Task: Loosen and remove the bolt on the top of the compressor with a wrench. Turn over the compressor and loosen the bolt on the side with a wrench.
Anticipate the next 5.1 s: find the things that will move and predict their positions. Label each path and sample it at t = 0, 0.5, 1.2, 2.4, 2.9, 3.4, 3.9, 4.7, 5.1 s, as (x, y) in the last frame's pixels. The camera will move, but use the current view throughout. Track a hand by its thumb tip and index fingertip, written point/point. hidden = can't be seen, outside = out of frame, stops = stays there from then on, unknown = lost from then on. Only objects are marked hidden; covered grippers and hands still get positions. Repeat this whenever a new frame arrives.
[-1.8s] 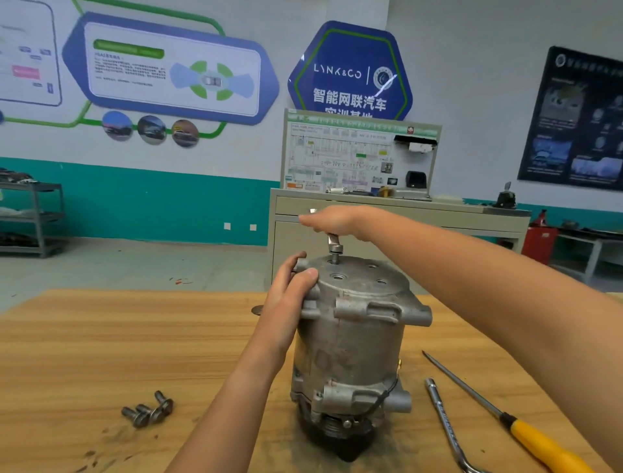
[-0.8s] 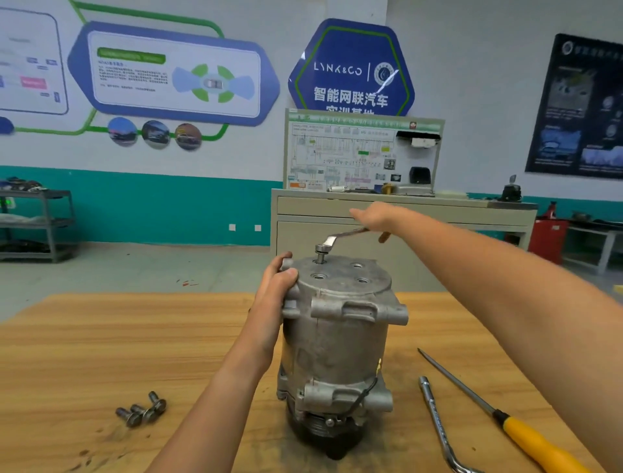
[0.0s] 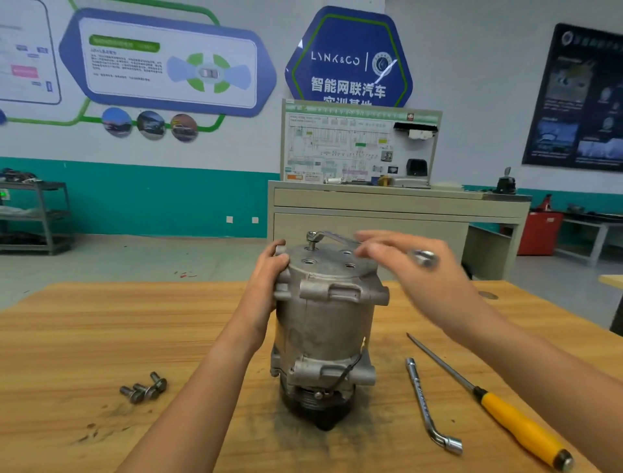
grey metal compressor: (324, 332) (324, 332) (324, 332) (324, 332) (324, 332) (324, 332) (325, 331) (330, 359) (330, 369)
silver offset ring wrench: (368, 247) (388, 220) (388, 245) (504, 348) (469, 398) (452, 391) (458, 399) (472, 418) (472, 418)
dark steel flange bolt: (311, 243) (311, 242) (298, 210) hidden (114, 408) stops
left hand: (286, 256)/(292, 242) (300, 238)/(292, 212) (301, 187)/(306, 184) unknown
right hand: (364, 237)/(344, 244) (406, 220)/(391, 217) (394, 246)/(380, 241) (506, 341)/(496, 340) (449, 394)/(452, 393) (419, 423)/(422, 387) (336, 331)/(355, 266) (344, 355)/(343, 303) (352, 370)/(349, 309)

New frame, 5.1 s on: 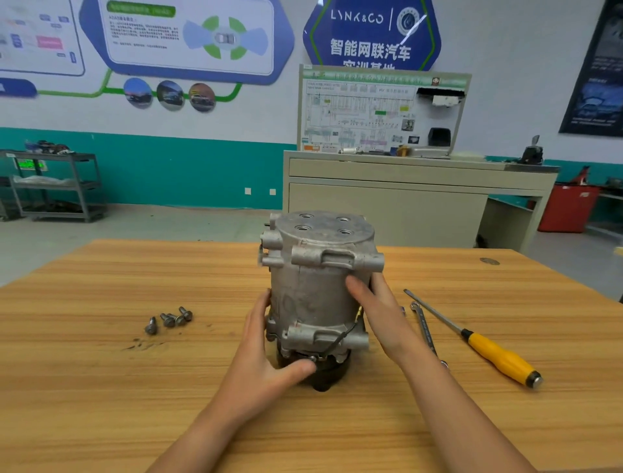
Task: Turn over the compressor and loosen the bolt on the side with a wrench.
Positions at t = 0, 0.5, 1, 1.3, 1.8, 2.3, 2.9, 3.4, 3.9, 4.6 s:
grey metal compressor: (318, 295) (320, 296) (317, 293) (313, 289) (310, 283) (311, 275) (310, 272) (310, 271) (309, 270) (314, 267)
left hand: (316, 365)/(273, 280) (324, 341)/(284, 262) (316, 325)/(285, 253) (316, 309)/(283, 249) (311, 286)/(283, 244) (312, 268)/(291, 241) (311, 257)/(293, 245) (306, 254)/(295, 244) (304, 251)/(295, 243) (313, 239)/(300, 244)
right hand: (332, 291)/(340, 254) (326, 325)/(364, 259) (332, 307)/(363, 257) (335, 285)/(352, 248) (339, 273)/(346, 244) (338, 265)/(332, 245) (337, 260)/(328, 253) (338, 258)/(332, 256) (340, 254)/(333, 261) (344, 245)/(333, 253)

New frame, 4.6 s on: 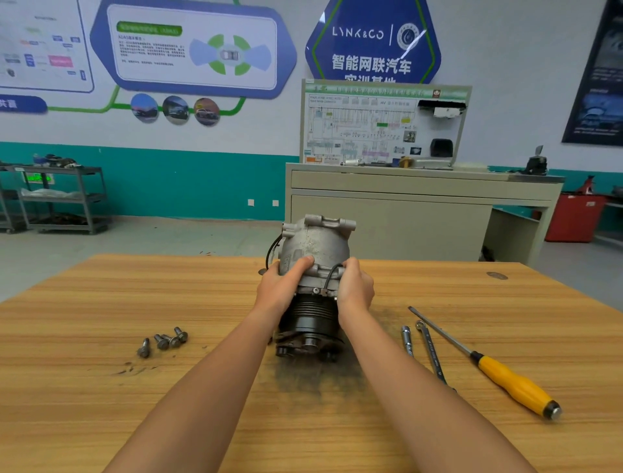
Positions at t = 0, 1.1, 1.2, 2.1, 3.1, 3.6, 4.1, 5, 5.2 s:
grey metal compressor: (313, 286) (307, 293) (307, 293) (305, 290) (298, 324) (295, 310) (305, 292) (313, 301) (312, 299)
left hand: (312, 257)/(300, 262) (277, 275)/(277, 278) (279, 284)/(275, 277) (273, 287)/(275, 266) (262, 289)/(275, 277) (249, 281)/(249, 297) (283, 251)/(276, 272) (298, 243)/(307, 269) (277, 242)/(290, 256)
right hand: (345, 263)/(333, 271) (337, 296)/(340, 286) (330, 291)/(337, 276) (320, 264)/(328, 235) (325, 265)/(323, 261) (328, 256)/(329, 264) (336, 259)/(332, 264) (362, 291)/(361, 289) (376, 294)/(364, 298)

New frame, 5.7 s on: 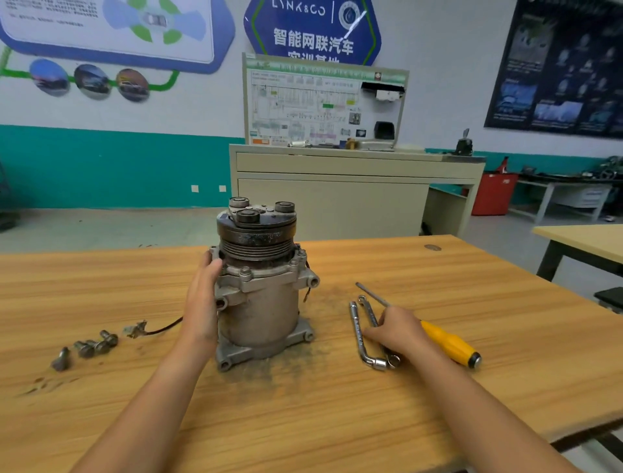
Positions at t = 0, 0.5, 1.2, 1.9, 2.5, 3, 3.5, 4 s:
silver offset ring wrench: (375, 324) (373, 284) (345, 285) (344, 277) (354, 271) (335, 264) (367, 263) (374, 261)
left hand: (221, 256)/(219, 247) (216, 276)/(209, 290) (232, 288)/(215, 286) (282, 312)/(259, 300) (196, 239)/(204, 248) (217, 274)/(227, 260) (228, 278)/(226, 261) (228, 280)/(229, 275)
right hand: (364, 328)/(378, 335) (374, 299)/(379, 299) (344, 296)/(346, 291) (344, 288)/(340, 283) (343, 267)/(333, 258) (334, 260)/(323, 242) (346, 259)/(331, 250) (342, 261)/(344, 257)

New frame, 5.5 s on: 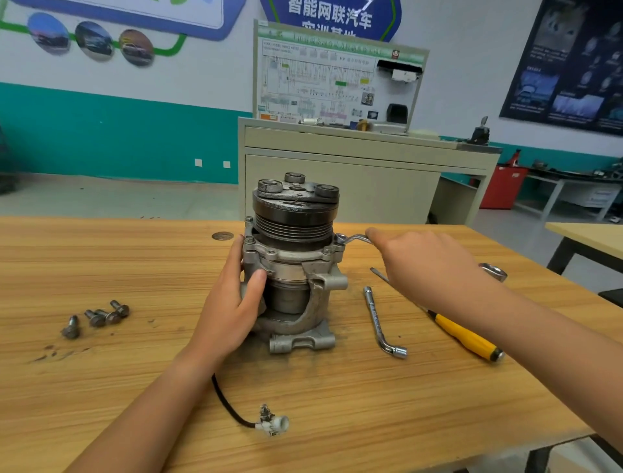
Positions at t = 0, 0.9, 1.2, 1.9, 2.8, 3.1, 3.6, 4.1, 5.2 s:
silver offset ring wrench: (419, 255) (360, 213) (389, 242) (371, 236) (401, 228) (374, 253) (365, 250) (368, 242) (365, 253)
right hand: (395, 245)/(368, 224) (361, 220)/(356, 212) (387, 245)/(372, 221) (374, 243)/(359, 220) (397, 242)/(389, 224) (387, 259)/(371, 246) (378, 261)/(366, 244) (383, 241)/(356, 223) (396, 262)/(366, 243)

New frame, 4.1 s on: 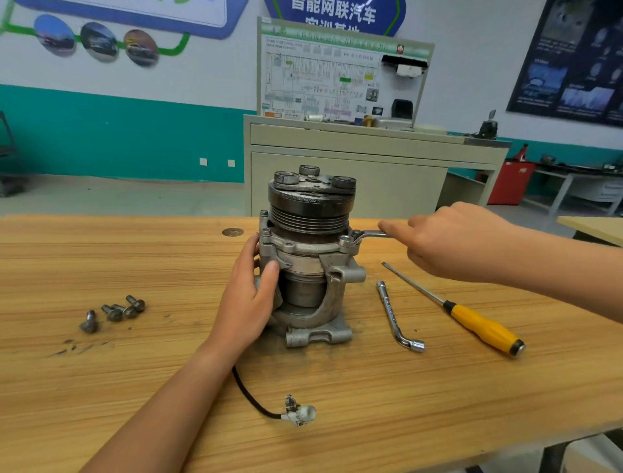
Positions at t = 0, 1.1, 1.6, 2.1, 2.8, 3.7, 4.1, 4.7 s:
silver offset ring wrench: (385, 234) (383, 245) (386, 226) (411, 189) (374, 241) (375, 240) (385, 220) (403, 240)
right hand: (400, 233)/(371, 215) (415, 253)/(384, 235) (401, 234)/(382, 218) (401, 205)/(393, 173) (411, 249)/(373, 221) (411, 243)/(361, 209) (404, 226)/(371, 208) (399, 250)/(387, 226)

